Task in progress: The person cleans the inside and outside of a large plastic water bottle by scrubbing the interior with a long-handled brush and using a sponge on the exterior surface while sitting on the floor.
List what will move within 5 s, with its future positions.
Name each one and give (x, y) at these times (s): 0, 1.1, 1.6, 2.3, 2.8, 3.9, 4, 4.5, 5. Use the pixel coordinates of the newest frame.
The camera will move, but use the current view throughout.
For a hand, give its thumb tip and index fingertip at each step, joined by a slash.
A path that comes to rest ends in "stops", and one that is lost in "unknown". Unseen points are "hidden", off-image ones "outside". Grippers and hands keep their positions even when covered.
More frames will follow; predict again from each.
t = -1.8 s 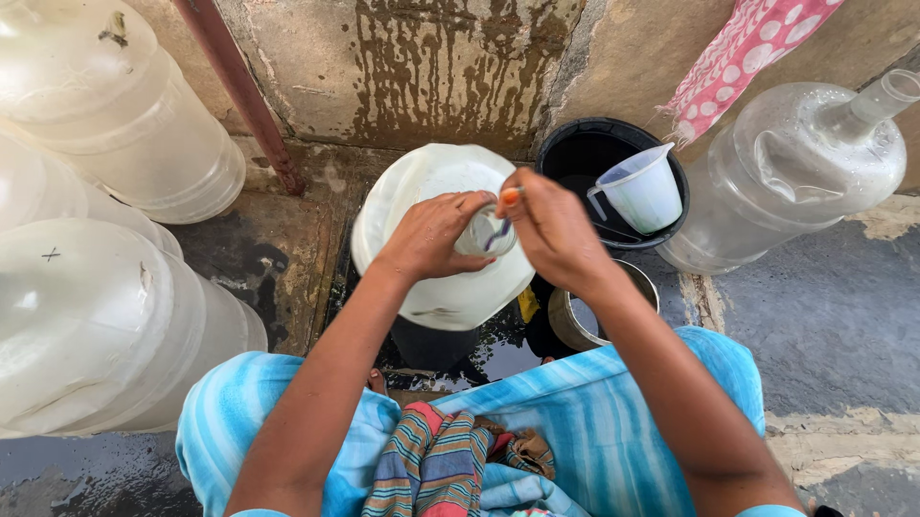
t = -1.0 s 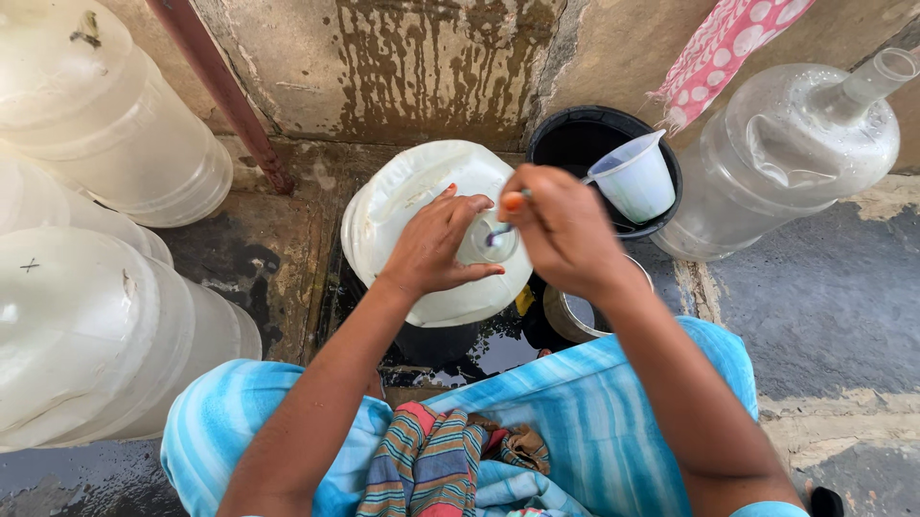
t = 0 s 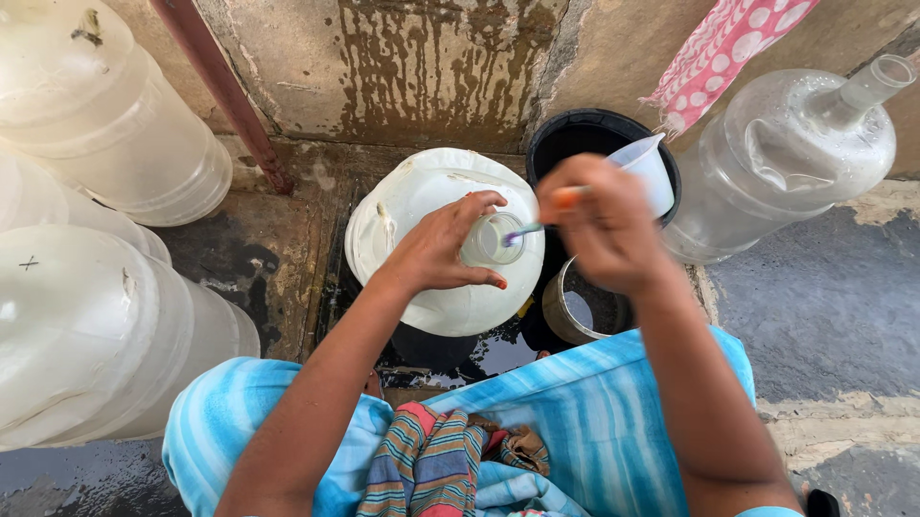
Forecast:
large plastic water bottle: (444, 241) (440, 243) (440, 255) (434, 243) (431, 248) (432, 244) (431, 242) (425, 251) (429, 244)
purple and teal brush: (535, 227) (503, 231) (499, 246) (492, 226) (490, 233) (524, 223) (549, 217) (536, 228) (547, 224)
left hand: (497, 279)/(496, 205) (500, 269)/(495, 201) (465, 285)/(498, 220) (482, 261)/(479, 199) (471, 272)/(484, 210) (479, 271)/(486, 218) (491, 272)/(488, 210) (468, 279)/(488, 219) (496, 272)/(490, 207)
right hand: (550, 197)/(547, 214) (519, 199)/(517, 209) (518, 220)/(517, 227) (503, 197)/(505, 209) (503, 206)/(506, 218) (562, 192)/(554, 211) (594, 183)/(579, 211) (572, 199)/(566, 224) (585, 199)/(580, 224)

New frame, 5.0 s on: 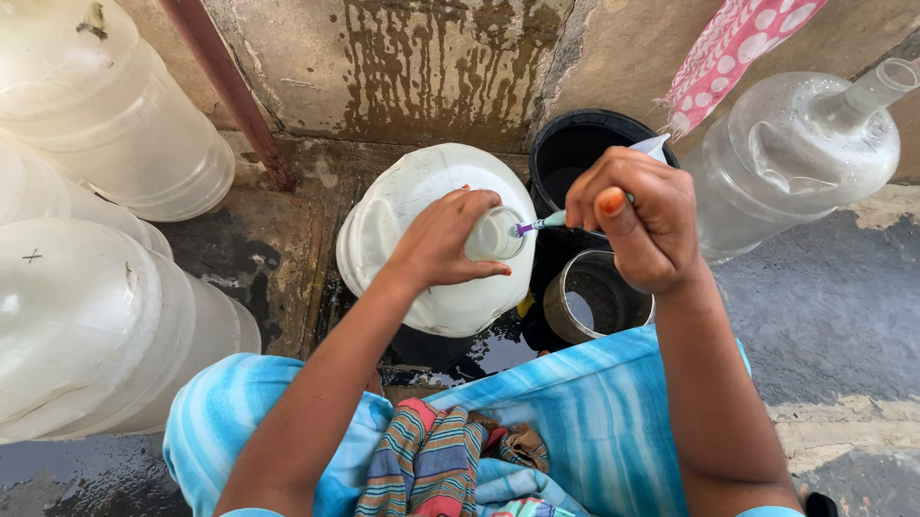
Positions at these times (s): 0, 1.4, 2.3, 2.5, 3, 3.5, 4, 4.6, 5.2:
large plastic water bottle: (436, 240) (438, 242) (438, 237) (439, 233) (445, 254) (441, 251) (451, 250) stops
purple and teal brush: (555, 220) (509, 227) (490, 239) (508, 221) (499, 240) (507, 233) (500, 236) (537, 233) (502, 227)
left hand: (502, 268)/(497, 204) (488, 265)/(493, 205) (485, 267)/(498, 201) (496, 254)/(487, 194) (476, 276)/(494, 211) (494, 276)/(496, 215) (499, 279)/(504, 219) (502, 278)/(506, 223) (501, 269)/(501, 210)
right hand: (593, 195)/(587, 220) (528, 187)/(521, 209) (493, 219)/(505, 229) (530, 203)/(533, 219) (518, 227)/(527, 239) (537, 215)/(541, 238) (518, 232)/(531, 244) (560, 221)/(562, 240) (510, 212)/(518, 208)

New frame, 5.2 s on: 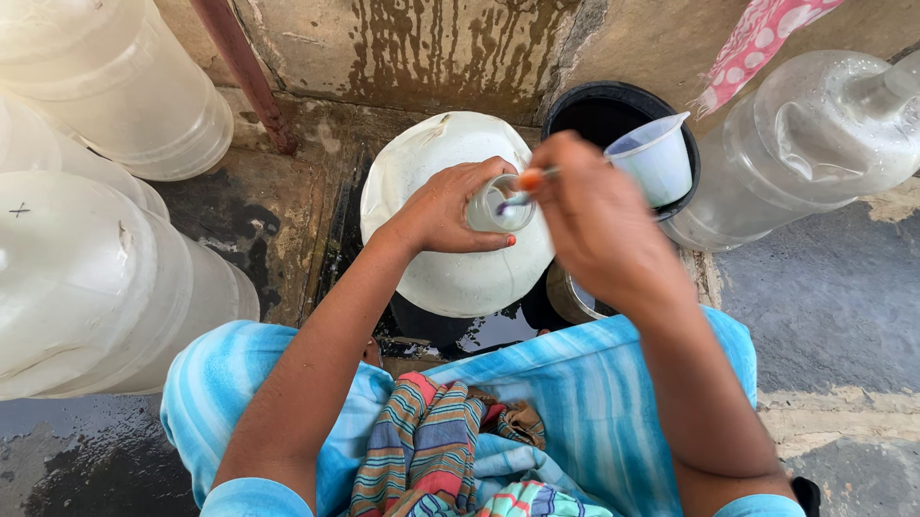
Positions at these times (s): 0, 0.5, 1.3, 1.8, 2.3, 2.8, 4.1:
large plastic water bottle: (457, 215) (457, 215) (453, 208) (440, 202) (424, 200) (402, 185) (399, 194)
purple and teal brush: (520, 197) (541, 192) (537, 187) (537, 183) (556, 168) (602, 290) hidden
yellow sponge: (523, 278) (523, 278) (523, 278) (523, 278) (523, 278) (523, 278) (547, 143)
left hand: (510, 244)/(514, 182) (509, 240)/(509, 182) (504, 233)/(505, 175) (496, 223)/(498, 162) (499, 221)/(494, 154) (458, 170)/(445, 113) (452, 178)/(432, 114)
right hand: (530, 181)/(539, 178) (569, 156)/(560, 168) (576, 142)/(564, 160) (567, 152)/(554, 165) (626, 134)/(598, 126) (596, 236)/(601, 239) (573, 138)/(570, 138)

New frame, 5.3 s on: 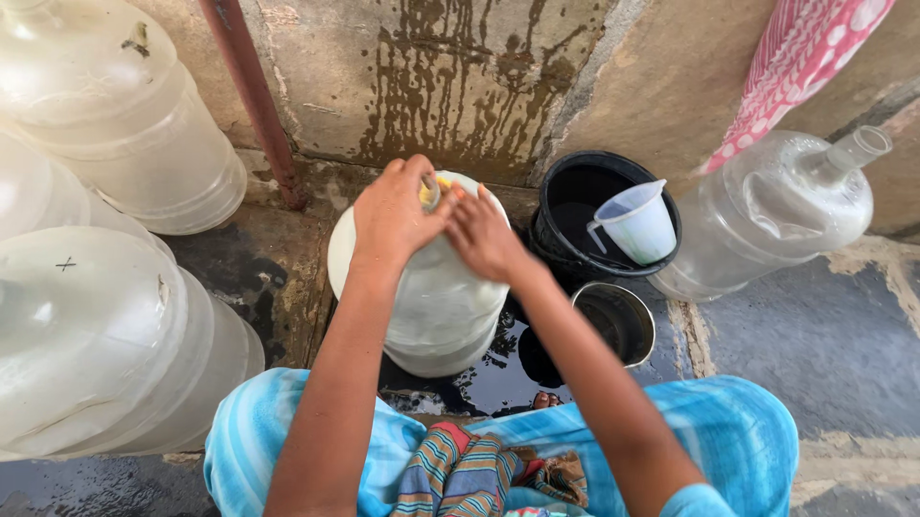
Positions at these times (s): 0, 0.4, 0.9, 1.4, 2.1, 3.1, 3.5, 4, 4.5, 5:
large plastic water bottle: (425, 273) (417, 273) (396, 257) (398, 262) (396, 257) (389, 241) (393, 236) (395, 238) (390, 241) (385, 231)
yellow sponge: (437, 188) (439, 197) (447, 252) (459, 211) (382, 238) (416, 284) (427, 282) (433, 270) (442, 207) (446, 257)
left hand: (451, 201)/(426, 183) (419, 189)/(407, 177) (379, 164)/(371, 160) (377, 167)/(371, 162) (369, 166)/(357, 162) (322, 162)/(310, 162) (319, 161)/(306, 161) (318, 160)/(306, 158) stops
right hand: (441, 226)/(443, 194) (429, 235)/(437, 200) (427, 300)/(456, 247) (421, 265)/(458, 213) (359, 338)/(381, 252) (396, 351)/(409, 287) (409, 336)/(422, 280) (432, 312)/(450, 255) (449, 240)/(447, 206) (417, 301)/(453, 256)

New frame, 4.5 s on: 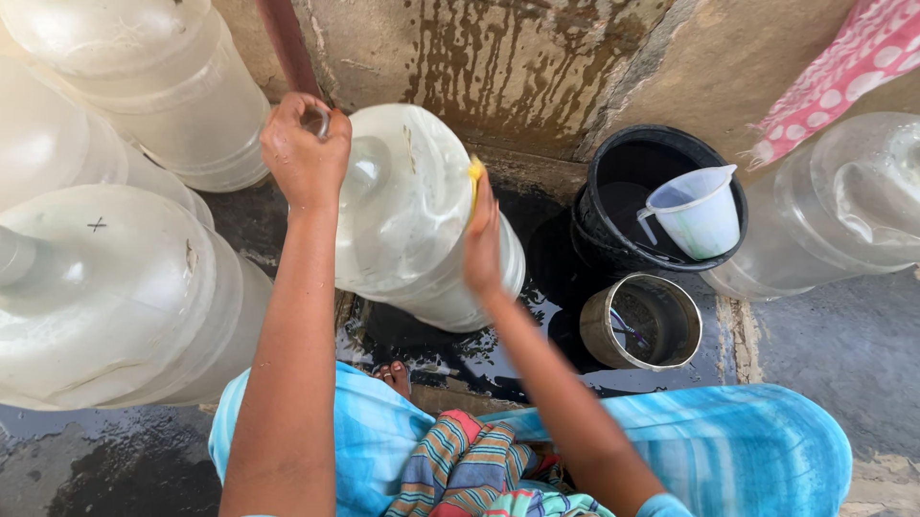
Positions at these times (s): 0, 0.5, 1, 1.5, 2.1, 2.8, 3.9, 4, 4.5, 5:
large plastic water bottle: (414, 213) (410, 200) (405, 215) (388, 220) (381, 209) (385, 208) (406, 207) (405, 203) stops
yellow sponge: (474, 178) (475, 232) (473, 209) (432, 174) (477, 223) hidden (526, 220) (520, 205) (532, 225) (452, 229)
left hand: (332, 115)/(322, 113) (332, 113)/(318, 113) (320, 123)/(314, 118) (300, 136)/(293, 129) (279, 130)/(277, 122) (270, 132)/(261, 126) (306, 145)/(289, 139) (315, 141)/(294, 137) (306, 144)/(281, 141) (309, 141)/(284, 136)
right hand: (479, 216)/(480, 176) (440, 278)/(483, 231) (481, 255)/(488, 207) (471, 218)/(450, 164) (488, 240)/(483, 218) (558, 279)/(506, 272) (537, 227)/(534, 217) (529, 214)/(529, 198) (522, 239)/(531, 223) (440, 274)/(463, 237)

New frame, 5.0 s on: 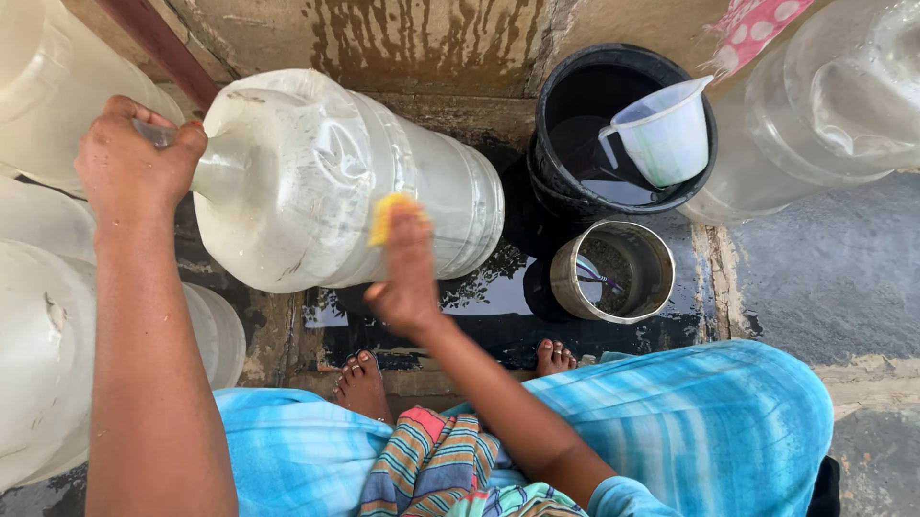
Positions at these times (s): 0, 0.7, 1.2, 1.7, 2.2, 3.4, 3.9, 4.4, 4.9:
large plastic water bottle: (338, 187) (349, 193) (361, 198) (360, 206) (362, 216) (363, 188) (359, 199) stops
yellow sponge: (388, 218) (454, 194) (386, 112) (385, 117) (363, 97) (452, 192) (421, 205) (418, 196) hidden
left hand: (192, 137)/(157, 134) (219, 114)/(162, 130) (260, 131)/(228, 126) (262, 135)/(233, 129) (312, 121)/(283, 115) (256, 126)/(237, 122) (237, 145)/(222, 136) (200, 157)/(193, 153) (189, 152)/(184, 154)
right hand: (383, 273)/(402, 226) (457, 233)/(474, 195) (405, 163)/(397, 108) (378, 166)/(398, 106) (345, 157)/(358, 99) (436, 247)/(461, 188) (425, 272)/(442, 202) (419, 268)/(425, 200) (548, 238)/(503, 234)

